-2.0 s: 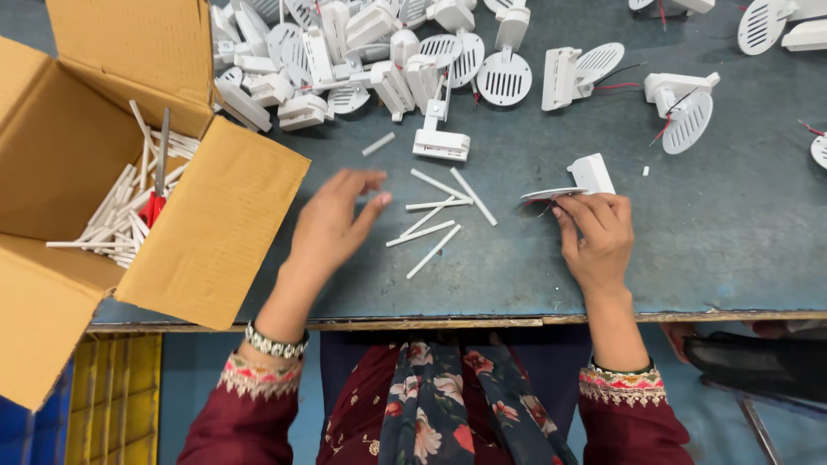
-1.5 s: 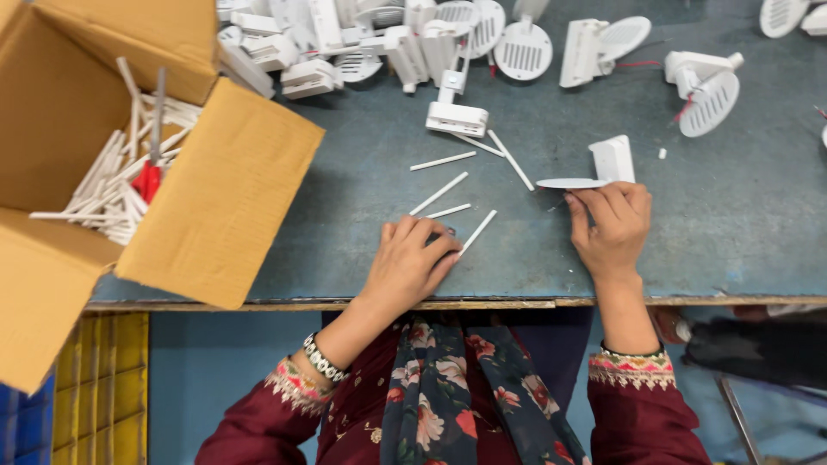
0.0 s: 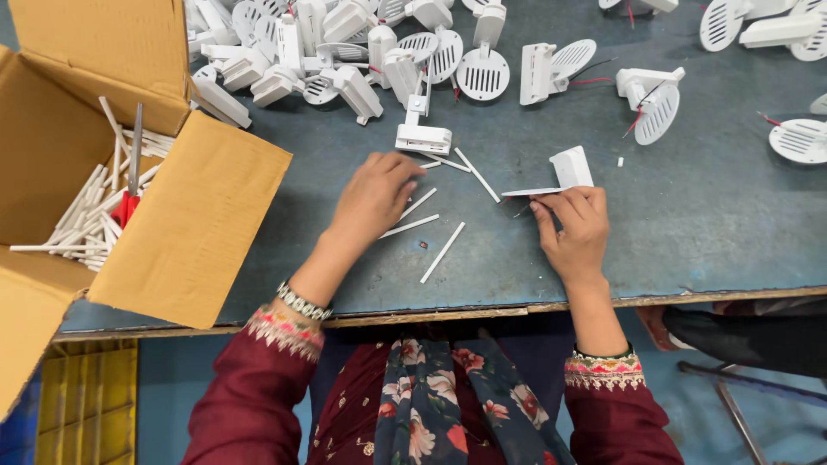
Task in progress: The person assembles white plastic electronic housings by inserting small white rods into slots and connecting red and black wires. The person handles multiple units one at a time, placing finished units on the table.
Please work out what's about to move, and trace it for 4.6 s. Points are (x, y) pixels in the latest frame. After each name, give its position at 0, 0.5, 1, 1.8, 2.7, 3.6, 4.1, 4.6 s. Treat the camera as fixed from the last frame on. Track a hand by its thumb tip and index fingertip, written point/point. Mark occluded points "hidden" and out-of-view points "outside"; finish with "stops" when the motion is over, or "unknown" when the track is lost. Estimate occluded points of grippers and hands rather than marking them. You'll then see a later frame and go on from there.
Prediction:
short white rod: (373, 153) (399, 193) hidden hidden hidden hidden hidden hidden
thin white rod: (442, 252) (442, 252) (442, 252) (456, 218) (440, 202) stops
left hand: (411, 188)/(417, 173) (391, 196)/(388, 184) (248, 158)/(278, 134) (445, 232)/(442, 222) (538, 182)/(542, 168) (517, 185)/(524, 182) (532, 185)/(537, 182) (505, 174)/(506, 174)
right hand: (535, 203)/(536, 197) (533, 202)/(537, 197) (534, 204)/(538, 203) (562, 203)/(562, 192) (556, 198)/(572, 180) stops

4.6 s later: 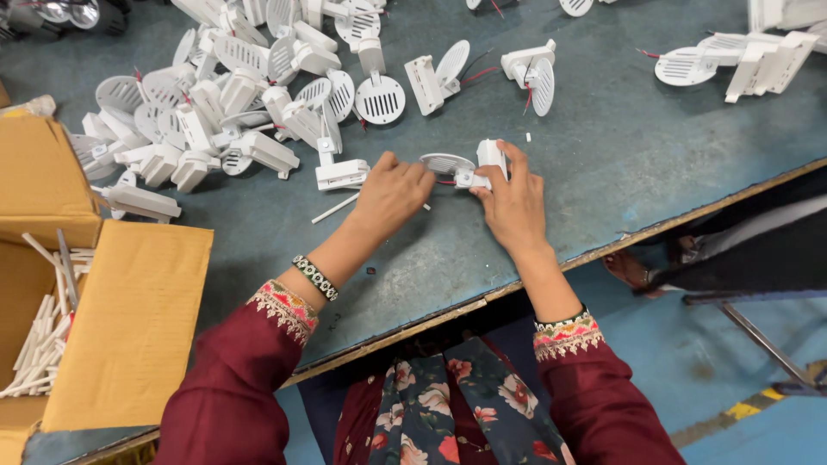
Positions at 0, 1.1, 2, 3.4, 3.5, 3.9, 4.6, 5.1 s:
white housing with slotted disc and wires: (469, 169) (481, 166) (483, 160) (479, 164) (478, 164) (473, 173) (473, 171) (459, 170)
thin white rod: (361, 228) (361, 228) (361, 228) (361, 228) (361, 228) (364, 227) (398, 177) (398, 177)
left hand: (422, 185)/(422, 185) (379, 212)/(380, 202) (394, 325)/(397, 328) (362, 250)/(358, 236) (344, 243)/(338, 232) (346, 251)/(341, 245) (410, 184)/(413, 174) (407, 186)/(414, 177)
right hand: (474, 191)/(480, 172) (455, 185)/(452, 178) (461, 174)/(463, 173) (450, 183)/(454, 178) (451, 183)/(454, 179) (441, 192)/(444, 190) (440, 201)/(446, 203) (436, 209)/(444, 210)

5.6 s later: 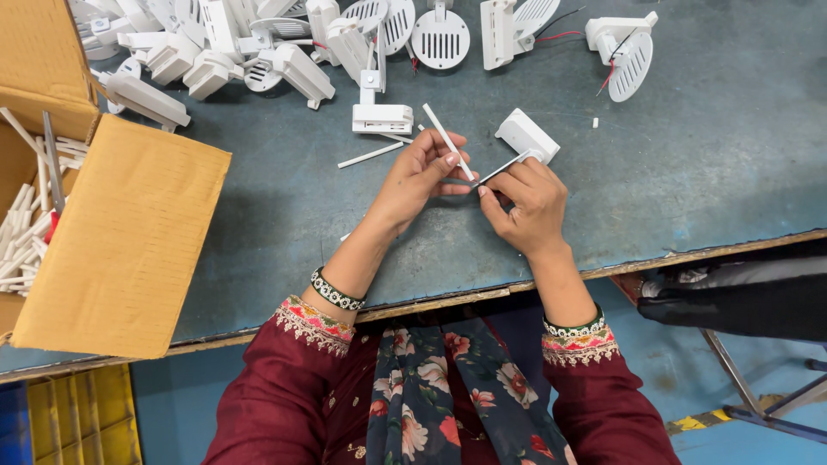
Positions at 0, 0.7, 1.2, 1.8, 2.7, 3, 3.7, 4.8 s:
white housing with slotted disc and wires: (521, 147) (528, 140) (518, 130) (509, 144) (502, 158) (498, 160) stops
thin white rod: (448, 142) (454, 164) (463, 173) (456, 165) (448, 159) (446, 153) (449, 153) (465, 166)
left hand: (453, 155)/(462, 142) (473, 171)/(466, 162) (478, 177)/(476, 166) (469, 173)/(468, 161) (468, 163)/(468, 157) (465, 158)/(467, 153) (475, 160)/(471, 160) (479, 174)/(481, 166)
right hand: (482, 188)/(489, 190) (486, 177)/(493, 179) (491, 177)/(492, 164) (514, 170)/(533, 114) (487, 170)/(518, 147) (482, 186)/(510, 153) (477, 181)/(516, 148) (479, 184)/(517, 159)

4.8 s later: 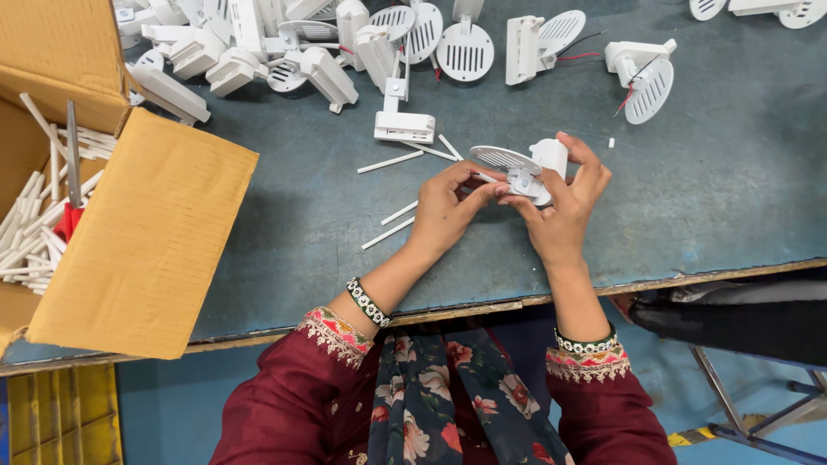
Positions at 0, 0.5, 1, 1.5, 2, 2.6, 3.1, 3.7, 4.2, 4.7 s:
white housing with slotted disc and wires: (525, 171) (663, 148) (816, 122) outside stops
white housing with slotted disc and wires: (642, 78) (642, 78) (642, 78) (619, 74) (584, 94) (527, 219) (533, 218) (470, 220) (494, 203) (494, 216)
thin white rod: (389, 232) (389, 232) (389, 232) (389, 232) (389, 232) (381, 236) (438, 180) (482, 179) (502, 217) (506, 220)
left hand: (498, 186)/(500, 178) (480, 168)/(482, 159) (383, 252)/(379, 236) (374, 249)/(370, 234) (364, 245)/(361, 233) (366, 252)/(367, 237) (421, 201)/(435, 200) (468, 192)/(477, 184) (494, 234)/(487, 223) (495, 231)/(493, 226)
right hand: (497, 196)/(535, 173) (621, 168)/(655, 166) (757, 147)/outside (613, 120)/(637, 84) (601, 109)/(598, 74) (552, 233)/(550, 216) (560, 212)/(547, 188) (506, 229)/(497, 211) (527, 230)/(524, 209) (519, 241)/(523, 218)

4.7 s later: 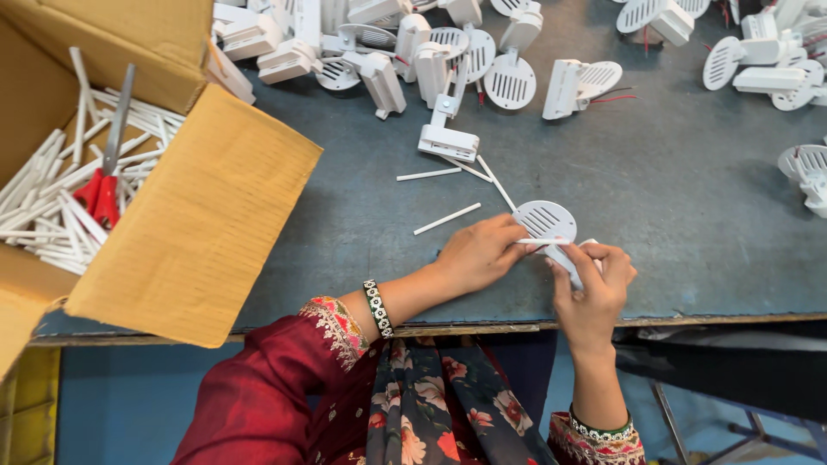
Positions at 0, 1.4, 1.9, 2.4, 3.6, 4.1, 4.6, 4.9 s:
white housing with slotted disc and wires: (553, 236) (520, 249) (527, 249) (526, 246) (568, 245) (557, 232) (548, 229) (547, 229)
thin white rod: (543, 242) (509, 216) (515, 225) (494, 158) (445, 196) (491, 188) (489, 195) (489, 196)
thin white rod: (428, 173) (428, 173) (428, 173) (428, 173) (447, 165) (433, 166) stops
left hand: (532, 250)/(528, 246) (495, 219)/(492, 207) (508, 231)/(505, 222) (490, 170)/(498, 185) (434, 165)/(431, 157) (487, 186)/(488, 187) (484, 190)/(489, 196) (482, 190)/(489, 199)
right hand: (550, 263)/(561, 242) (525, 232)/(521, 220) (531, 238)/(526, 228) (526, 241)/(527, 233) (572, 232)/(565, 227) (552, 231)/(558, 224) (537, 233)/(546, 227) (538, 231)/(547, 225)

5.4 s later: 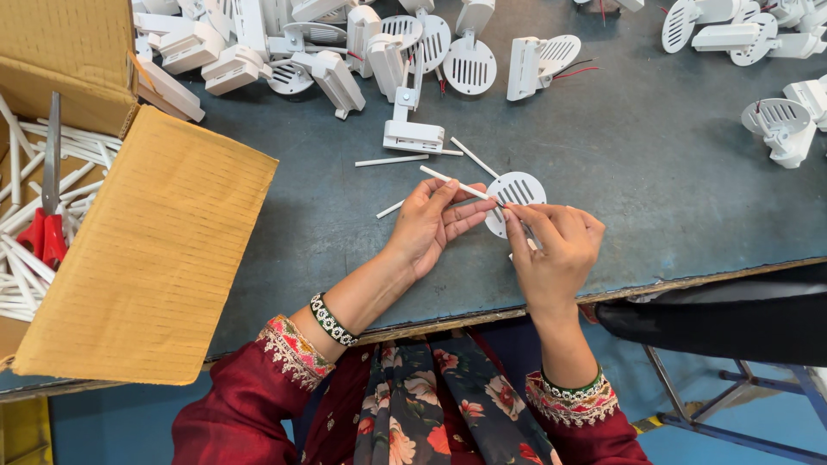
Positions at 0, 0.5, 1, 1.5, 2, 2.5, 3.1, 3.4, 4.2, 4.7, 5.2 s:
white housing with slotted disc and wires: (517, 211) (516, 211) (513, 213) (502, 216) (505, 231) (501, 222) (504, 216) (515, 229) (507, 234) stops
thin white rod: (456, 183) (459, 181) (464, 187) (463, 200) (461, 207) (458, 209) (481, 208) hidden hidden hidden hidden
left hand: (449, 179)/(456, 187) (456, 179)/(456, 183) (473, 193)/(465, 182) (478, 201)/(473, 198) (479, 212)/(475, 207) (483, 215)/(472, 223) (475, 217)/(476, 195) (485, 224)/(476, 216) (474, 229)/(466, 221) (451, 183)/(449, 182) (473, 231)/(468, 219)
right hand: (506, 215)/(515, 208) (503, 216)/(511, 209) (501, 218)/(508, 212) (504, 217)/(512, 196) (507, 251)/(515, 228) (506, 238)/(514, 226) (514, 224)/(527, 211) (529, 220)/(544, 204) (523, 226)/(532, 217) stops

